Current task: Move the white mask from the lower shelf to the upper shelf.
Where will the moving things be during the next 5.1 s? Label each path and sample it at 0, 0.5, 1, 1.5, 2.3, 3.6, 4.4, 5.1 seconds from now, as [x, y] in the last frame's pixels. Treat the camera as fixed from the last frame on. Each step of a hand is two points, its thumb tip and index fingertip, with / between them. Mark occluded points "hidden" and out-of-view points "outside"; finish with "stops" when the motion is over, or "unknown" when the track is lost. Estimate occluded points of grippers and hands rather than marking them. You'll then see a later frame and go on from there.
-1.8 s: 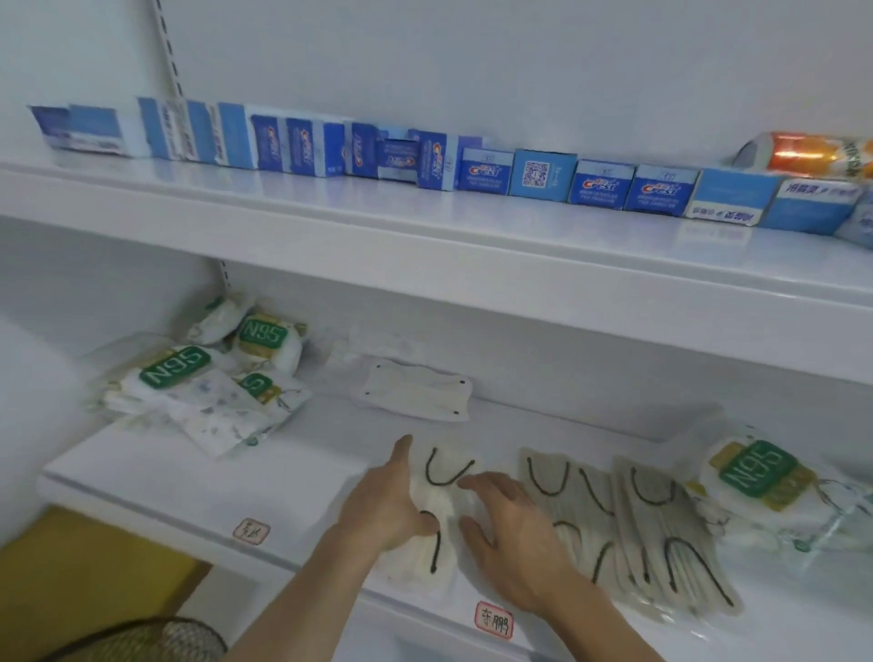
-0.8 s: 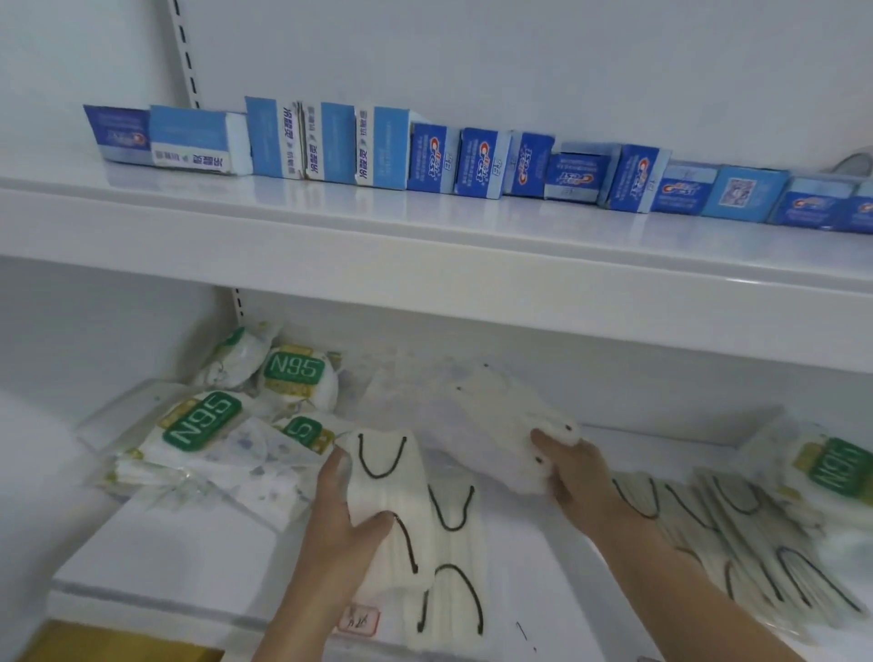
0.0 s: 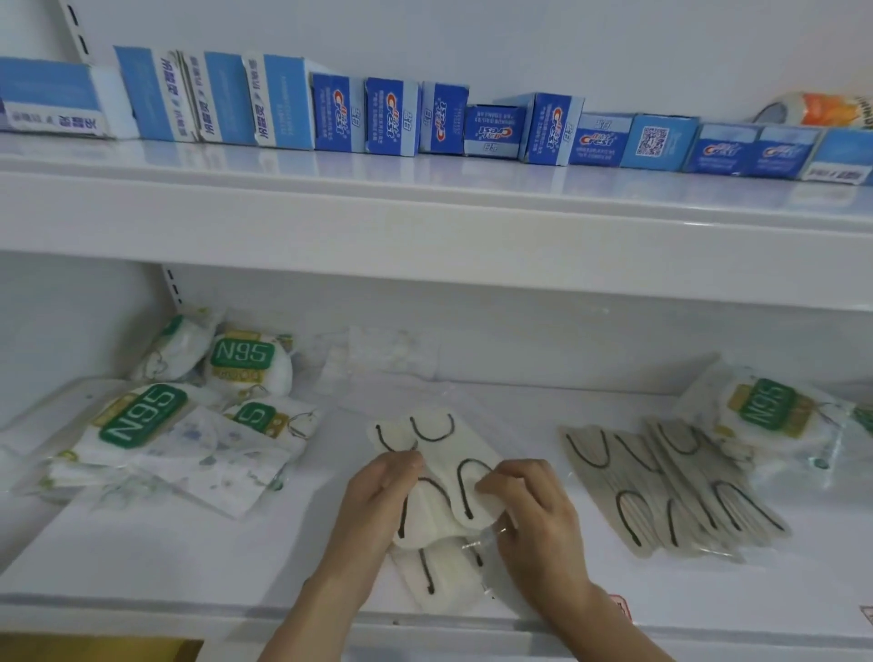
white mask with black loops: [409, 485] [333, 498] [333, 485] stops
white mask with black loops: [457, 467] [382, 495] [411, 486] stops
bunch of pink wrapped masks: [491, 416] [491, 416] [463, 427] [404, 426] [323, 455] [391, 476] outside outside
left hand: [427, 455]/[431, 458] [354, 505]/[326, 435] [382, 495]/[362, 427] [423, 433]/[415, 426] [333, 472]/[326, 435] [396, 490]/[393, 451] outside outside
right hand: [517, 506]/[484, 486] [442, 537]/[428, 499] [494, 470]/[504, 437] [443, 459]/[430, 457] [440, 403]/[458, 404] [430, 471]/[442, 478] outside outside

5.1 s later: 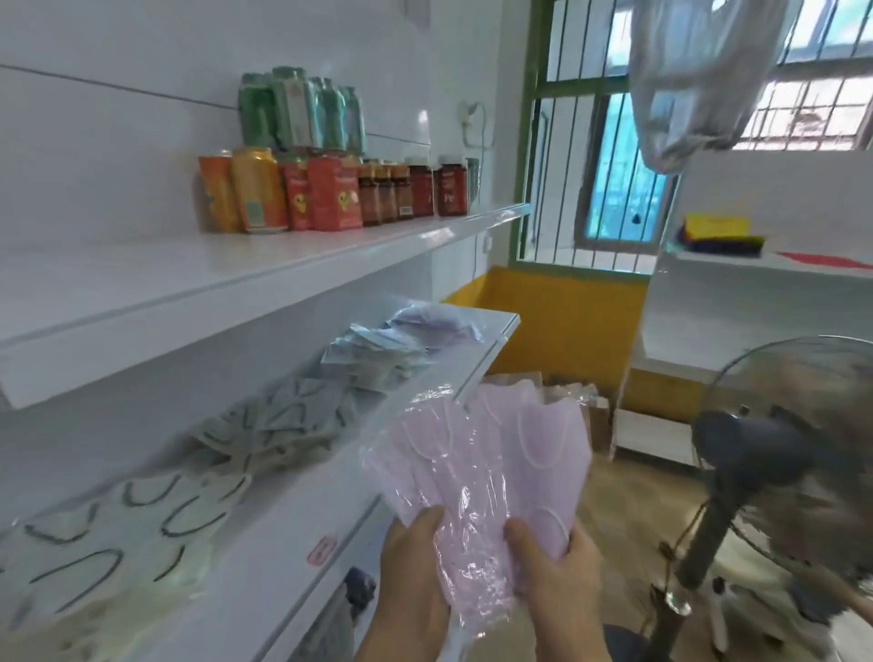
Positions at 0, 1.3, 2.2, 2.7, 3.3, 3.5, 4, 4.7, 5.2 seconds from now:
bunch of pink wrapped masks: [480, 485] [434, 321] stops
left hand: [450, 512]/[450, 493] [430, 311]/[414, 314] outside unknown
right hand: [510, 525]/[526, 517] [473, 307]/[477, 299] [193, 612]/[158, 599] unknown

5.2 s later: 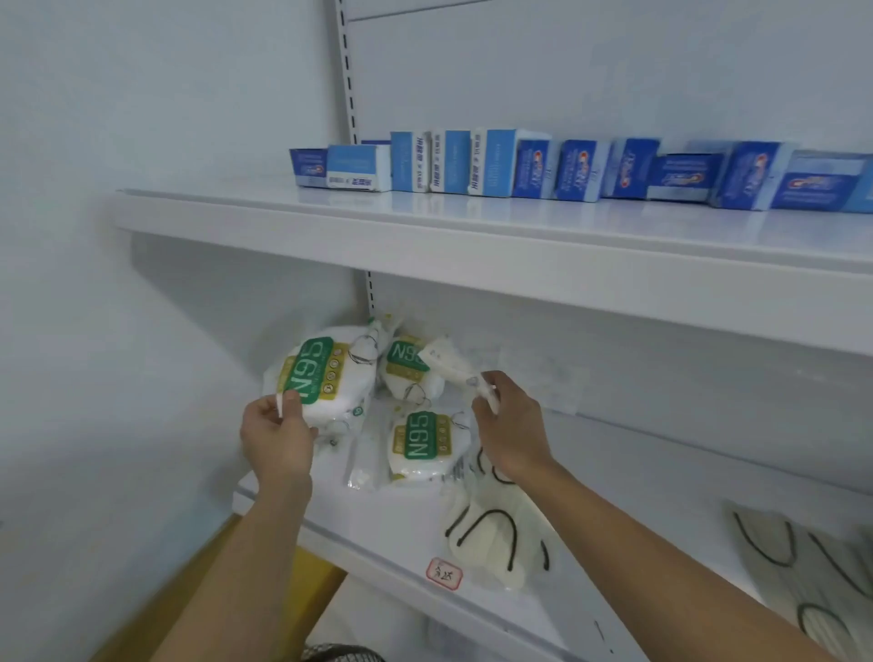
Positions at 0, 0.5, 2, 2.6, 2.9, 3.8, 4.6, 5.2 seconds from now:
patterned white wrapped mask: [457, 366] [594, 447] [576, 467] stops
N95 mask pack: [325, 374] [462, 393] [510, 409] outside outside outside stops
N95 mask pack: [426, 441] hidden [622, 408] outside outside outside hidden hidden
N95 mask pack: hidden [325, 406] [325, 406] [325, 406] [325, 406] [325, 406] [340, 392] [329, 395]
pair of N95 mask packs: [409, 364] [409, 364] [409, 364] [409, 364] [409, 364] [409, 364] [405, 361] [388, 369]
left hand: [290, 393]/[285, 398] [431, 409]/[430, 411] [473, 427]/[472, 433] outside outside [836, 549]/[803, 526] [348, 410]/[328, 380] [333, 415]/[326, 387]
right hand: [484, 395]/[475, 379] [641, 453]/[595, 477] [610, 430]/[610, 396] outside outside outside [411, 385]/[416, 336] [386, 387]/[393, 360]

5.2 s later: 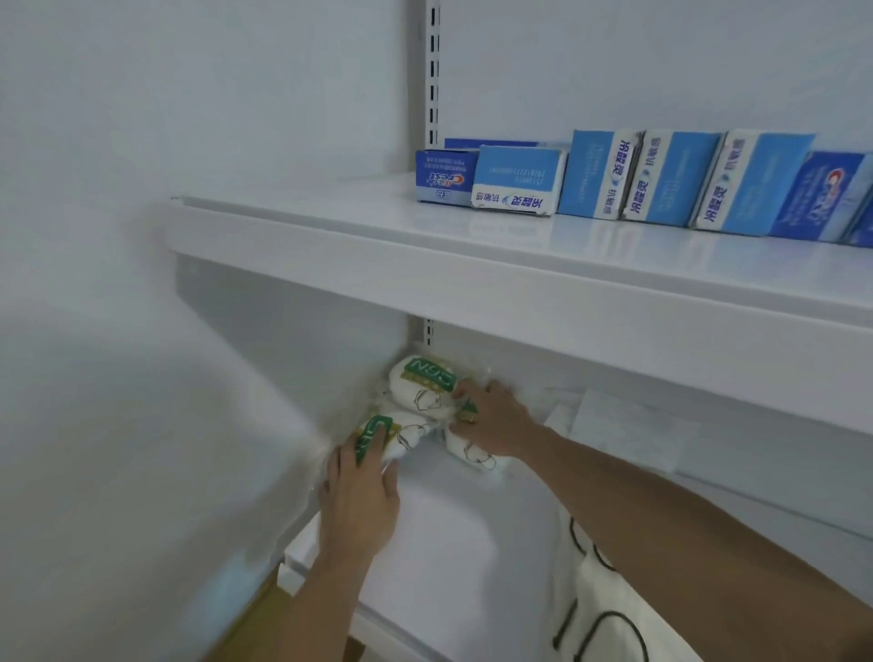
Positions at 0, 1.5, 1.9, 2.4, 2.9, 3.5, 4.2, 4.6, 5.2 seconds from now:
N95 mask pack: [385, 435] outside outside outside outside stops
pair of N95 mask packs: [447, 403] outside outside outside hidden hidden hidden hidden hidden
N95 mask pack: hidden hidden hidden hidden [417, 398] [417, 398] [417, 398] [417, 397] [488, 461]
left hand: [392, 463]/[382, 426] outside outside outside outside [442, 501]/[418, 476] [394, 473]/[371, 443] [452, 445]/[439, 424] [487, 475]/[495, 504]
right hand: [450, 428]/[455, 395] outside outside outside outside [550, 491]/[540, 454] [448, 423]/[453, 410] [513, 513]/[510, 486] [620, 552]/[617, 531]

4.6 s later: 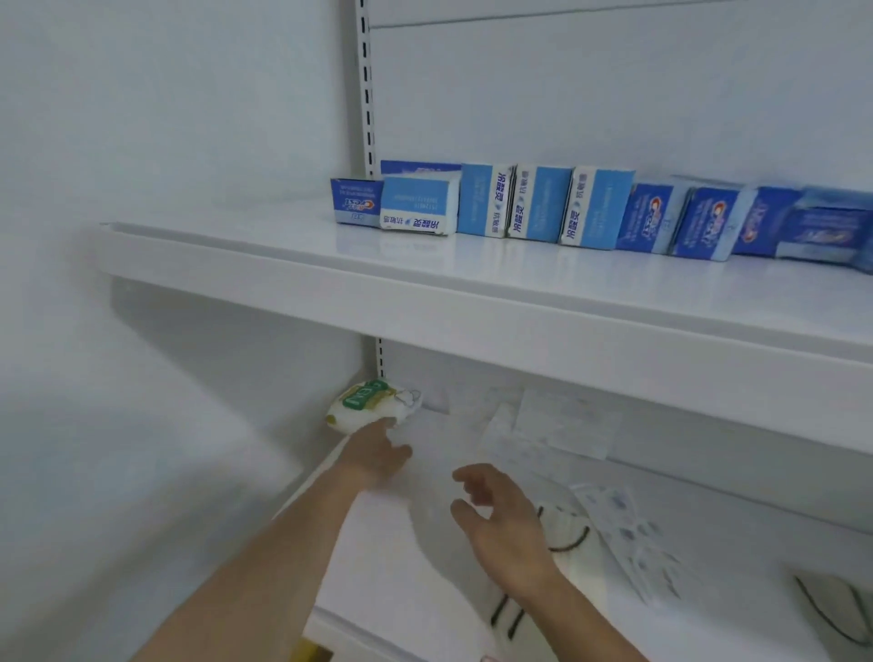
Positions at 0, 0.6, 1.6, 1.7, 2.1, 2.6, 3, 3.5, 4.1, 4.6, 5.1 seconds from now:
N95 mask pack: [371, 404] [435, 461] outside outside outside outside stops
bunch of grey masks with black loops: [835, 607] [835, 607] [835, 607] [835, 607] outside outside outside outside outside hidden hidden
left hand: [403, 447]/[391, 428] [426, 470]/[432, 495] outside outside outside outside/[846, 627] outside outside outside unknown
right hand: [454, 504]/[450, 480] [540, 528]/[539, 510] outside outside outside outside outside outside outside unknown

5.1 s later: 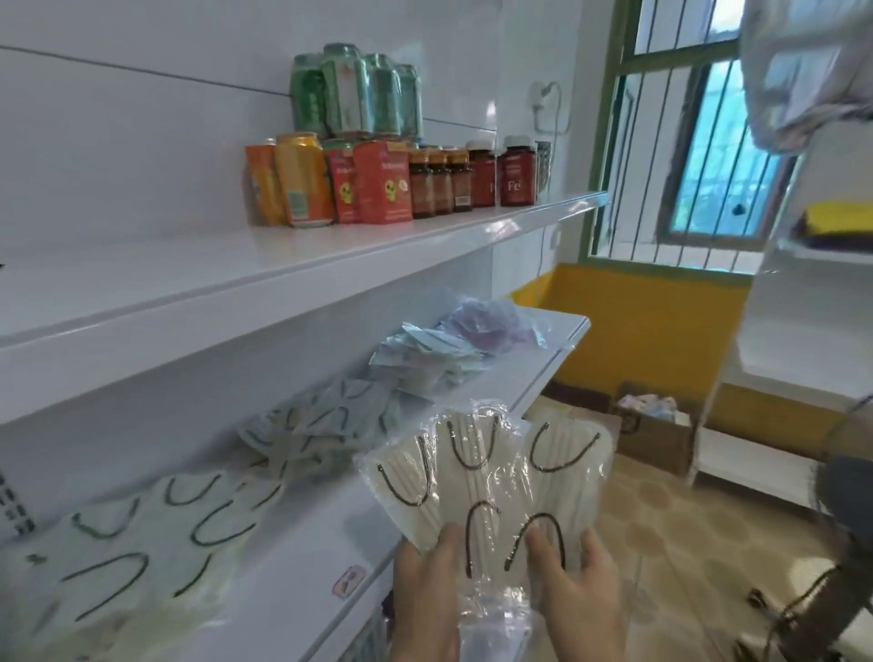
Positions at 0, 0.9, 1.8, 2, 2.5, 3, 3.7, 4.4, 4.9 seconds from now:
bunch of grey masks with black loops: [488, 498] [454, 363] [355, 400] [354, 409] [354, 409] hidden hidden hidden hidden
left hand: [456, 525]/[453, 513] [461, 371]/[446, 372] [335, 408]/[327, 416] [346, 434]/[336, 431] [241, 541]/[209, 525] unknown
right hand: [532, 533]/[557, 542] [481, 373]/[481, 371] [386, 376]/[383, 372] [401, 408]/[393, 386] [328, 494]/[304, 486] unknown

